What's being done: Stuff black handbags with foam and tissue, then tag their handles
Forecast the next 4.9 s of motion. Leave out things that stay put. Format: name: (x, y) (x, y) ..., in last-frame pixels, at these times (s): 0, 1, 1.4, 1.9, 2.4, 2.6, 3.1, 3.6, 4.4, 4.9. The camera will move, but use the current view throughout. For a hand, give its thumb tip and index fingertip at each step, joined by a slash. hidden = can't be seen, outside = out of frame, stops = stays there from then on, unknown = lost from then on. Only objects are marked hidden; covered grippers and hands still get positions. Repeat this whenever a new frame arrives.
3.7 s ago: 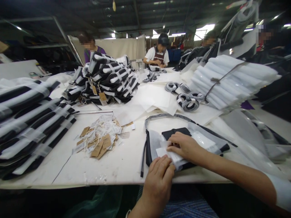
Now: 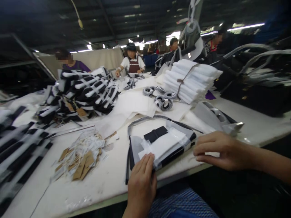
piece of clear tape: (193, 154) (149, 153) (147, 149) (146, 146) (146, 147) (146, 147) (146, 147) (146, 147) hidden hidden
left hand: (149, 172)/(153, 156) (152, 172)/(153, 156) (153, 170)/(153, 156) (152, 172)/(153, 156) (151, 174)/(154, 157) (153, 174)/(154, 157) (156, 174)/(154, 157) (156, 173)/(154, 157) (150, 175)/(154, 157) (140, 168)/(138, 154)
right hand: (199, 157)/(196, 158) (146, 151)/(146, 147) (145, 150)/(143, 139) (142, 144)/(141, 138) (146, 151)/(139, 141) (144, 148)/(140, 140) (139, 138)/(140, 140) (144, 141)/(139, 140) (144, 149)/(137, 136) (164, 124)/(162, 120)

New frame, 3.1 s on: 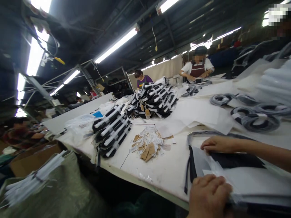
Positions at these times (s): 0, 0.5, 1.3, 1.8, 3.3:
black handbag wrapped in white foam: (236, 173) (236, 173) (236, 173) (250, 178) outside
coiled strap in white wrap: (260, 122) (260, 122) (260, 122) (260, 122) (276, 115)
left hand: (235, 212)/(234, 187) (234, 210)/(232, 186) (221, 205)/(232, 186) (208, 186)/(206, 169) (227, 125)/(227, 146)
right hand: (205, 152)/(204, 155) (213, 159)/(201, 155) (213, 168)/(200, 149) (258, 150)/(251, 143) (287, 117)/(276, 113)

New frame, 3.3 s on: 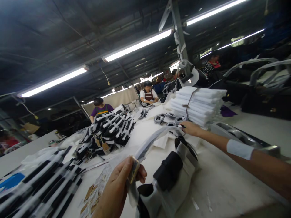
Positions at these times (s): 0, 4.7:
black handbag wrapped in white foam: (168, 176) (182, 188)
coiled strap in white wrap: (181, 125) (155, 148)
left hand: (135, 155)/(142, 171) (154, 147)/(149, 143)
right hand: (182, 126)/(179, 124) (279, 174)/(256, 165)

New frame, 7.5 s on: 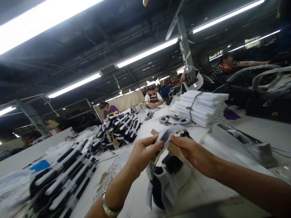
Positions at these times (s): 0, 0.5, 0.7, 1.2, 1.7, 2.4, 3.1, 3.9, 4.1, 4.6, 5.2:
black handbag wrapped in white foam: (169, 173) (169, 173) (170, 173) (168, 174) (175, 174) (177, 174) (174, 171) (179, 166) (181, 167) (176, 172) (175, 166)
coiled strap in white wrap: (165, 140) (165, 138) (165, 138) (166, 139) (165, 135) (168, 137) (165, 135) (160, 137) (161, 135) (162, 135) (164, 137)
strip of tissue paper: (169, 145) (171, 147) (169, 144) (169, 144) (167, 142) (167, 143) (163, 142) (163, 145) (164, 144) (164, 143) (161, 142)
left hand: (165, 141)/(166, 136) (166, 142)/(160, 131) (165, 140)/(147, 126) (166, 142)/(162, 138) (172, 144)/(167, 138) (166, 144)/(169, 141) (161, 144)/(163, 141) (159, 152)/(160, 140) (160, 155)/(159, 139) (162, 149)/(161, 142) (163, 143)/(156, 138)
right hand: (170, 136)/(163, 143) (167, 138)/(163, 140) (167, 138)/(163, 141) (175, 145)/(169, 146) (172, 141)/(173, 149) (170, 143)/(172, 150) (166, 144)/(167, 148) (161, 150)/(163, 151) (163, 147)/(163, 149) (168, 143)/(163, 145) (193, 140)/(188, 137)

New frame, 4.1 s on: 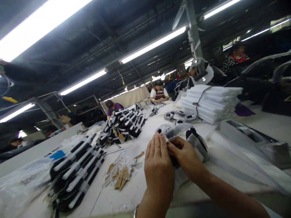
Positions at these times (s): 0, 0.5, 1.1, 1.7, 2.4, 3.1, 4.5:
black handbag wrapped in white foam: (183, 162) (177, 167) (175, 162) (175, 163) (174, 164) (175, 169) (177, 166)
piece of clear tape: hidden hidden hidden (258, 133) outside (168, 142) (167, 145)
left hand: (162, 150)/(162, 135) (164, 145)/(164, 138) (166, 139)/(159, 134) (165, 139)/(157, 133) (165, 139)/(158, 133) (168, 146)/(164, 138) (168, 147)/(162, 138)
right hand: (165, 143)/(165, 145) (170, 139)/(166, 141) (198, 137)/(192, 134) (261, 131)/(263, 139) outside (169, 145)/(171, 151) (174, 145)/(178, 131)

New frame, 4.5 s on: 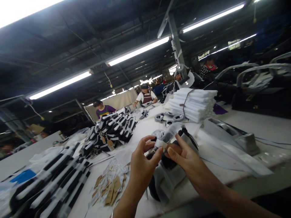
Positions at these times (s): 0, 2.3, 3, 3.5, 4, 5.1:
black handbag wrapped in white foam: (172, 167) (173, 159) stops
coiled strap in white wrap: (159, 137) (159, 152) hidden hidden hidden hidden
brown hang tag with string: hidden (111, 144) (134, 178) (154, 169) (158, 161) (164, 166)
left hand: (163, 148)/(156, 139) (110, 137)/(111, 140) (120, 131)/(120, 135) (124, 131)/(123, 135) (126, 132)/(127, 136) (142, 143)/(144, 146)

